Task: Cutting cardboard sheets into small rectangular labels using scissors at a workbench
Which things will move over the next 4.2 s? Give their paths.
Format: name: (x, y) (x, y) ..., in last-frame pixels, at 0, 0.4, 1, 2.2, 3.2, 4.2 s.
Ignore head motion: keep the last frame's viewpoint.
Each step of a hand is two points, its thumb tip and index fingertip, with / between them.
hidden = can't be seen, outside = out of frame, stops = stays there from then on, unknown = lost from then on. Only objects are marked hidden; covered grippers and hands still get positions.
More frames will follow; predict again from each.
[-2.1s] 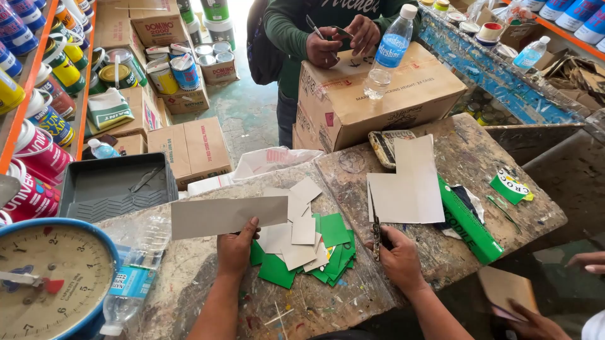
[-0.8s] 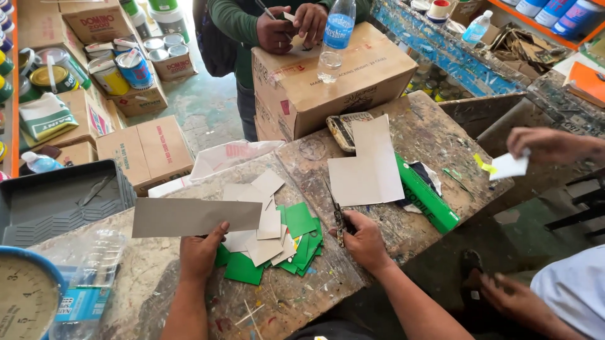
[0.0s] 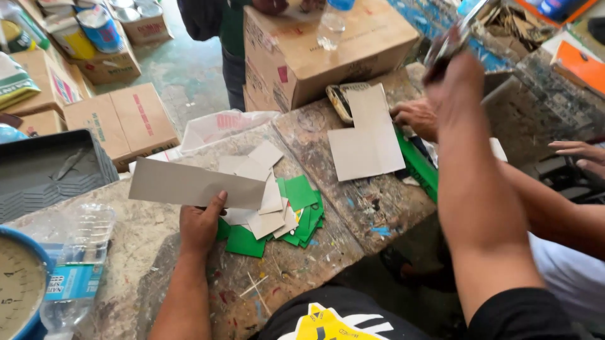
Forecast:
paint-spattered scissors: (448, 45) (382, 113) (346, 203) (310, 122) (278, 188) (278, 187)
grey cardboard strip: (197, 186) (198, 187) (189, 189) (243, 176) (203, 176) (216, 185)
left hand: (225, 191)/(227, 209) (223, 192)/(227, 210) (193, 192)/(195, 202) (259, 176)/(260, 173) (201, 176)/(204, 161) (236, 198)/(221, 183)
right hand: (435, 49)/(425, 57) (371, 130)/(366, 128) (346, 211)/(339, 203) (295, 154)/(298, 143) (283, 217)/(277, 201) (281, 214)/(281, 202)

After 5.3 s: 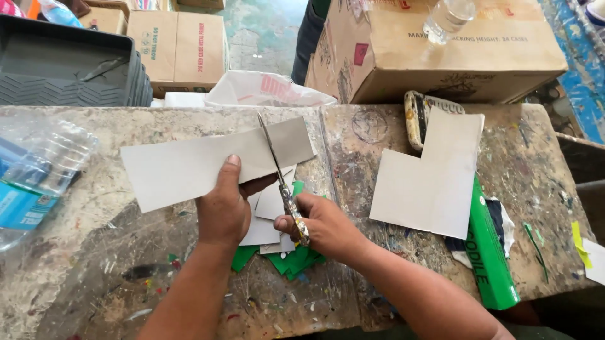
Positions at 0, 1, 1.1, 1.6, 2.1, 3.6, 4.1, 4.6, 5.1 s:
paint-spattered scissors: (285, 194) (293, 189) (292, 193) (293, 194) (289, 196) (348, 145) (285, 197) (289, 192) (297, 192)
grey cardboard strip: (217, 162) (218, 139) (223, 139) (240, 144) (242, 151) (266, 150) (247, 134) (253, 133) (261, 157)
left hand: (237, 167)/(226, 149) (206, 145)/(205, 132) (216, 146)/(216, 135) (244, 161)/(240, 146) (243, 161)/(240, 145) (249, 161)/(248, 152) (228, 148)/(231, 139) (233, 150)/(238, 142) (260, 164)/(262, 156)
right hand: (270, 217)/(293, 223) (287, 224)/(289, 215) (282, 229)/(285, 214) (285, 226)/(291, 215) (277, 229)/(286, 222) (312, 178)/(322, 169) (279, 234)/(284, 213) (279, 228)/(288, 217) (283, 223)/(293, 212)

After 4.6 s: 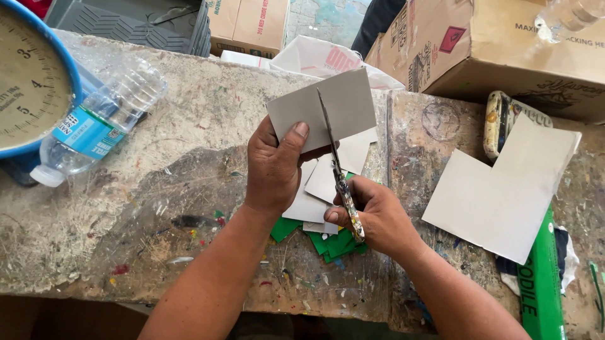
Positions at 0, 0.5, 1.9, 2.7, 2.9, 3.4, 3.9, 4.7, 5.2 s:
paint-spattered scissors: (339, 178) (348, 179) (328, 173) (536, 338) outside (595, 313) (595, 314) (524, 285) (499, 167)
grey cardboard strip: (321, 110) (322, 136) (294, 140) hidden hidden hidden hidden hidden hidden
grey cardboard sheet with green printed back: (503, 189) (503, 189) (503, 189) (503, 189) (503, 189) (494, 193) (557, 208) (376, 145) (362, 134)
left hand: (298, 123)/(304, 115) (320, 143)/(323, 135) (305, 135)/(306, 131) (334, 149)/(335, 145) (349, 170)/(350, 162) (433, 216)/(413, 150) (463, 223)/(455, 208) (355, 208)/(336, 164) (324, 183)/(316, 161)
right hand: (324, 211)/(332, 202) (330, 208)/(338, 198) (324, 212)/(350, 204) (477, 330)/(487, 323) outside (565, 308)/(577, 301) (560, 312)/(575, 299) (482, 300)/(492, 257) (441, 190)/(446, 182)

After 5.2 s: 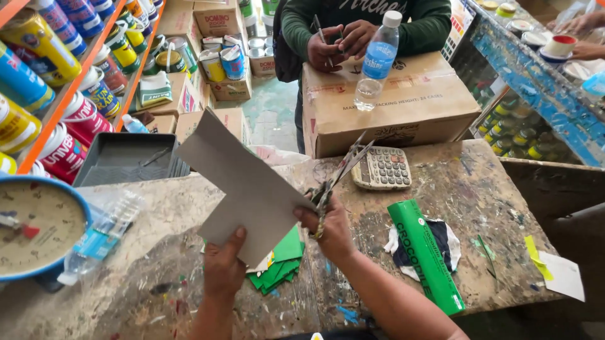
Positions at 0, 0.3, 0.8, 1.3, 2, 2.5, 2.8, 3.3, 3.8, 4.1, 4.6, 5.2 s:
paint-spattered scissors: (329, 189) (297, 215) (285, 234) (282, 245) (280, 250) (279, 246) (279, 249) (279, 247) (278, 244) (281, 245) (282, 244) (291, 246)
grey cardboard sheet with green printed back: (248, 194) (183, 143) (245, 153) (240, 171) (235, 181) (229, 186) (228, 185) (227, 184) (223, 186) (238, 188) (241, 186) (256, 194)
left hand: (241, 232)/(239, 220) (182, 191)/(162, 170) (227, 191)/(222, 189) (221, 202)/(220, 199) (215, 212)/(217, 208) (212, 213)/(213, 212) (210, 212)/(212, 211) (214, 212)/(215, 212) (213, 213)/(215, 213) (228, 216)/(233, 217) (231, 216)/(238, 220) (249, 219)/(252, 224)
right hand: (297, 212)/(305, 207) (283, 237)/(283, 210) (280, 268)/(274, 241) (276, 282)/(267, 251) (276, 285)/(267, 255) (278, 279)/(278, 261) (278, 286)/(274, 263) (279, 283)/(277, 262) (276, 276)/(284, 264) (274, 272)/(281, 261) (274, 271)/(284, 260) (272, 266)/(286, 261)

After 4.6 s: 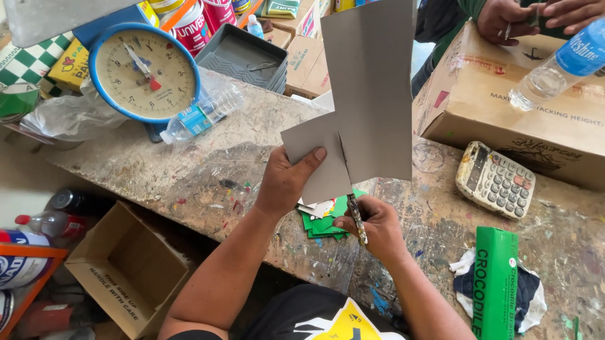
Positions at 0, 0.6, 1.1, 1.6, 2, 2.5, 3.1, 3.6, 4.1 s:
paint-spattered scissors: (352, 198) (360, 205) (357, 215) (355, 212) (352, 214) (373, 247) (449, 264) (403, 264) (405, 272)
grey cardboard sheet with green printed back: (359, 118) (365, 136) (362, 139) (358, 138) (355, 137) (409, 165) (387, 227) (383, 230) (387, 241)
left hand: (327, 146)/(330, 153) (340, 158)/(339, 165) (334, 164)/(330, 167) (329, 162)/(323, 160) (325, 165)/(319, 157) (366, 180)/(374, 172) (394, 217)/(397, 215) (386, 212)/(391, 210) (395, 227)/(402, 230)
right hand: (333, 219)/(345, 214) (334, 213)/(348, 216) (329, 212)/(343, 211) (329, 208)/(342, 207) (328, 209)/(338, 206) (351, 227)/(358, 234) (428, 262)/(412, 262) (379, 259)/(392, 241) (388, 259)/(396, 246)

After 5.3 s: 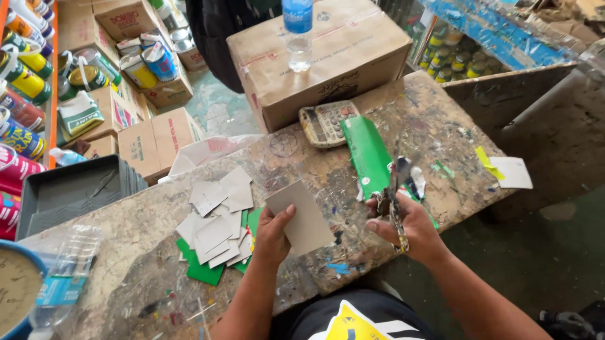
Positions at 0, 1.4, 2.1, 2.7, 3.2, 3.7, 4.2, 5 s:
paint-spattered scissors: (394, 208) (422, 102) (402, 114) (404, 115) (404, 115) (409, 112) (406, 132) (442, 86)
grey cardboard sheet with green printed back: (300, 218) (386, 142) (398, 108) (401, 110) (399, 111) (404, 115) (392, 107) (391, 89)
left hand: (292, 206)/(288, 203) (386, 122)/(385, 124) (388, 88)/(382, 95) (392, 89)/(388, 100) (389, 90)/(383, 98) (396, 93)/(392, 104) (381, 90)/(378, 94) (393, 92)/(374, 84)
right hand: (369, 226)/(372, 207) (405, 111)/(405, 107) (394, 140)/(382, 125) (395, 137)/(390, 130) (397, 139)/(384, 127) (401, 133)/(385, 120) (394, 144)/(384, 134) (416, 110)/(418, 104)

